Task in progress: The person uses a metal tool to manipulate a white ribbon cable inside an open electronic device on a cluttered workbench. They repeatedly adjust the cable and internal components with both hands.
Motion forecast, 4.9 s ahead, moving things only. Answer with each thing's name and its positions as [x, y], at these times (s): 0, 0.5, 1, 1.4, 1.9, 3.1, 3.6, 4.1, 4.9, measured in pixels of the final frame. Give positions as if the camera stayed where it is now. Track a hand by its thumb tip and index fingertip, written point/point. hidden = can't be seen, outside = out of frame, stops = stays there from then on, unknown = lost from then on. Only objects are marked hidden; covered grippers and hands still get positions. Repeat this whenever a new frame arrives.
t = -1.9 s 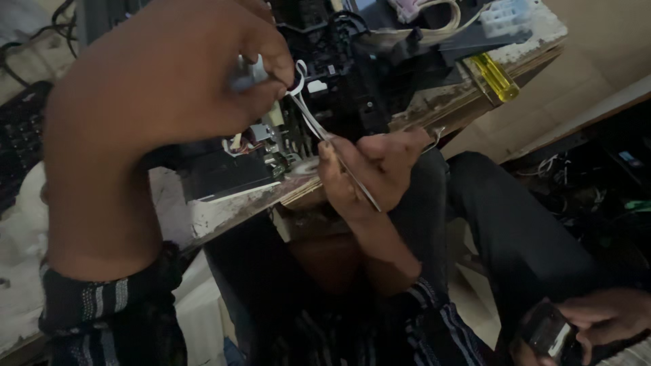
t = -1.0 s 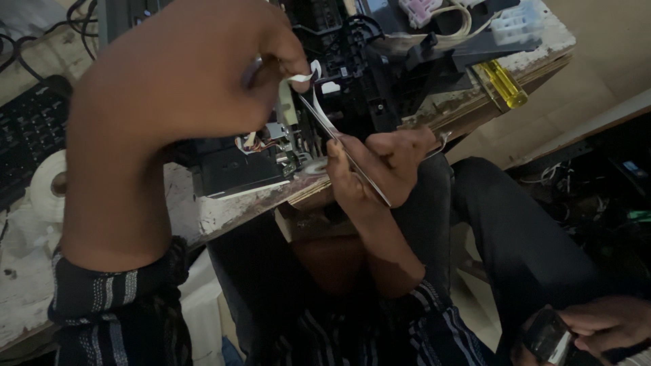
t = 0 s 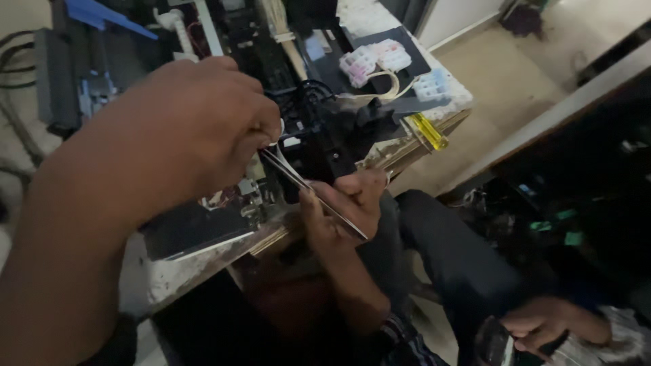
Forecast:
metal tweezers: [314, 194] [338, 199] [339, 204] [330, 193] [327, 198] [325, 204] [328, 197] [332, 195] [324, 205]
white ribbon cable: [286, 163] [296, 181] [298, 193] [289, 178] [285, 184] [286, 188] [284, 187] [284, 185] [281, 182]
left hand: [253, 138]/[252, 139] [238, 171]/[254, 149] [254, 188]/[259, 159] [242, 142]/[268, 137] [256, 159]/[269, 150] [266, 160]/[270, 156] [260, 174]/[251, 153] [255, 162]/[254, 158] [262, 152]/[264, 148]
right hand: [298, 185]/[313, 181] [320, 198]/[328, 186] [322, 196]/[330, 189] [315, 186]/[328, 178] [310, 189]/[322, 179] [306, 195]/[318, 186] [314, 191]/[322, 185] [316, 192]/[324, 184] [307, 190]/[318, 189]

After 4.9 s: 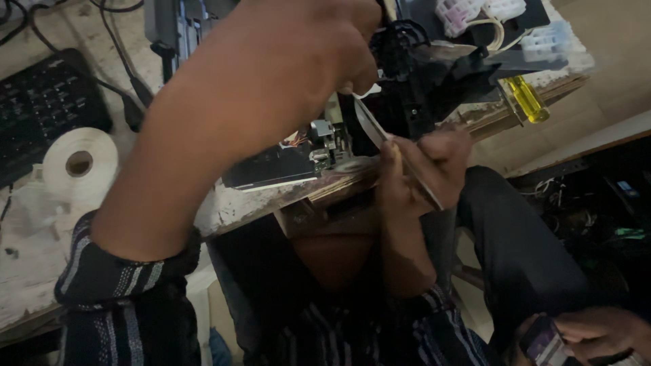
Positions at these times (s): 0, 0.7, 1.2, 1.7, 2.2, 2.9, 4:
metal tweezers: [399, 154] [385, 166] [389, 158] [393, 153] [394, 152] [372, 162] [396, 154]
left hand: [358, 75]/[360, 71] [354, 97]/[345, 84] [337, 85]/[351, 77] [365, 91]/[357, 80] [356, 85]/[354, 77] [341, 36]/[333, 26] [319, 97]/[340, 80]
right hand: [384, 134]/[396, 135] [365, 137]/[375, 139] [375, 136]/[381, 139] [375, 134]/[384, 136] [377, 135]/[385, 132] [359, 149]/[370, 140] [383, 138]/[389, 136]

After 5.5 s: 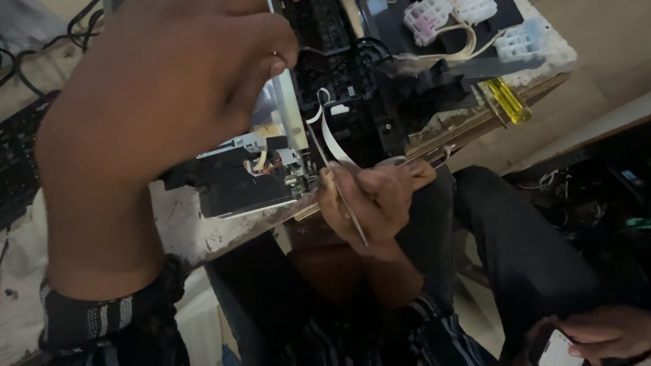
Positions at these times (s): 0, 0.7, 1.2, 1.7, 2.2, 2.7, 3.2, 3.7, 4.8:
metal tweezers: [338, 186] [371, 170] [383, 157] [429, 174] [376, 184] [411, 185] [378, 177] [352, 185] [358, 186]
white ribbon cable: [328, 132] [332, 140] [332, 139] [328, 135] [326, 134] [323, 138] [323, 138] [315, 136] [320, 134]
left hand: [280, 69]/[278, 60] [301, 129]/[302, 110] [310, 118]/[308, 106] [300, 108]/[298, 100] [298, 111]/[295, 102] [308, 112]/[301, 101] [312, 110]/[306, 99] [311, 118]/[313, 108] [312, 118]/[312, 112]
right hand: [323, 176]/[335, 172] [357, 153]/[369, 157] [368, 144]/[366, 144] [400, 143]/[413, 128] [336, 175]/[356, 157] [380, 152]/[388, 141] [346, 160]/[371, 161] [321, 158]/[348, 189] [330, 154]/[361, 184]

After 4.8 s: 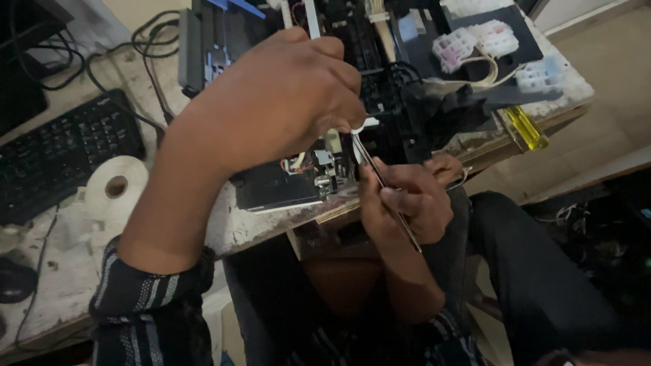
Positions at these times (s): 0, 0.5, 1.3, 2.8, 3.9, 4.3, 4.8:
left hand: [354, 130]/[352, 126] [359, 136]/[352, 125] [346, 132]/[351, 119] [335, 131]/[336, 126] [340, 144]/[345, 126] stops

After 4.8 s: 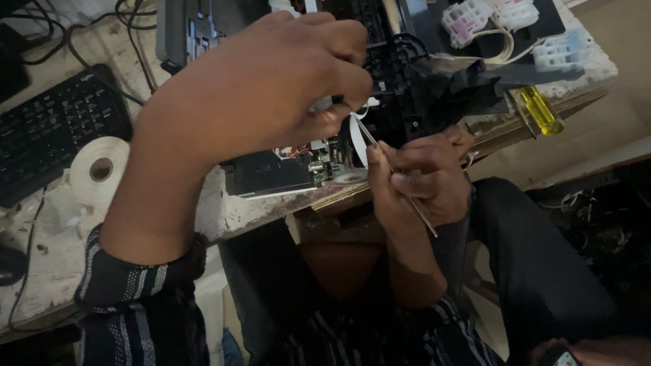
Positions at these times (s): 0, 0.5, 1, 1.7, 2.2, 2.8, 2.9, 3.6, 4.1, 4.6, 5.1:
metal tweezers: [396, 177] [390, 175] [388, 176] [381, 178] [373, 181] [368, 175] [369, 175] [368, 171] [370, 176] [373, 179] [376, 181]
white ribbon cable: [357, 136] [356, 132] [355, 134] [354, 131] [356, 127] [355, 120] [354, 120] [357, 122] [361, 123] [363, 126] [357, 123]
left hand: [340, 126]/[345, 101] [340, 110]/[348, 84] [342, 110]/[349, 99] [343, 108]/[345, 98] [343, 97]/[342, 87] [289, 41]/[287, 14] [303, 78]/[298, 50] [394, 242]/[402, 228] [393, 239]/[401, 227] [389, 241]/[407, 236] [399, 255]/[414, 248]
right hand: [371, 140]/[399, 172] [369, 145]/[392, 176] [368, 148]/[396, 182] [365, 143]/[380, 184] [356, 152]/[368, 183] [349, 147]/[372, 181] [348, 147]/[370, 180] [349, 149]/[361, 176] [349, 163]/[378, 179] [352, 163]/[378, 160] [361, 162]/[372, 158]

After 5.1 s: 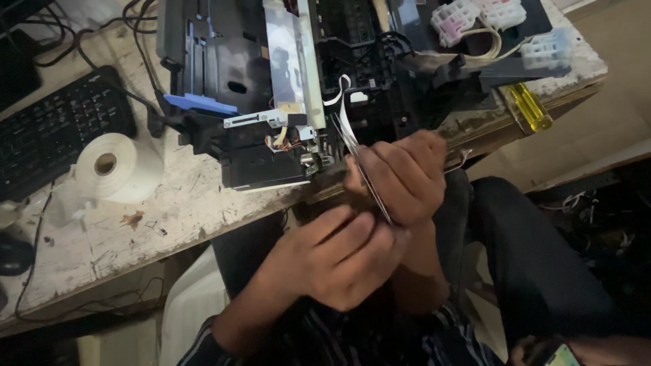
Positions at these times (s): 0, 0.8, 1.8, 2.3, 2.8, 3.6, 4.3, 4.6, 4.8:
left hand: [384, 244]/[399, 236] [202, 158]/[154, 113] [208, 166]/[159, 113] [210, 167]/[160, 113] [310, 149]/[290, 110] [323, 135]/[330, 112] [326, 137]/[309, 98] [316, 124]/[323, 110] [312, 92]/[321, 87]
right hand: [348, 152]/[358, 149] [339, 141]/[351, 135] [340, 140]/[350, 140] [345, 137]/[351, 140] [346, 142]/[355, 145] [348, 141]/[353, 143] [348, 144]/[355, 149] [352, 137]/[364, 149] [355, 135]/[364, 148]

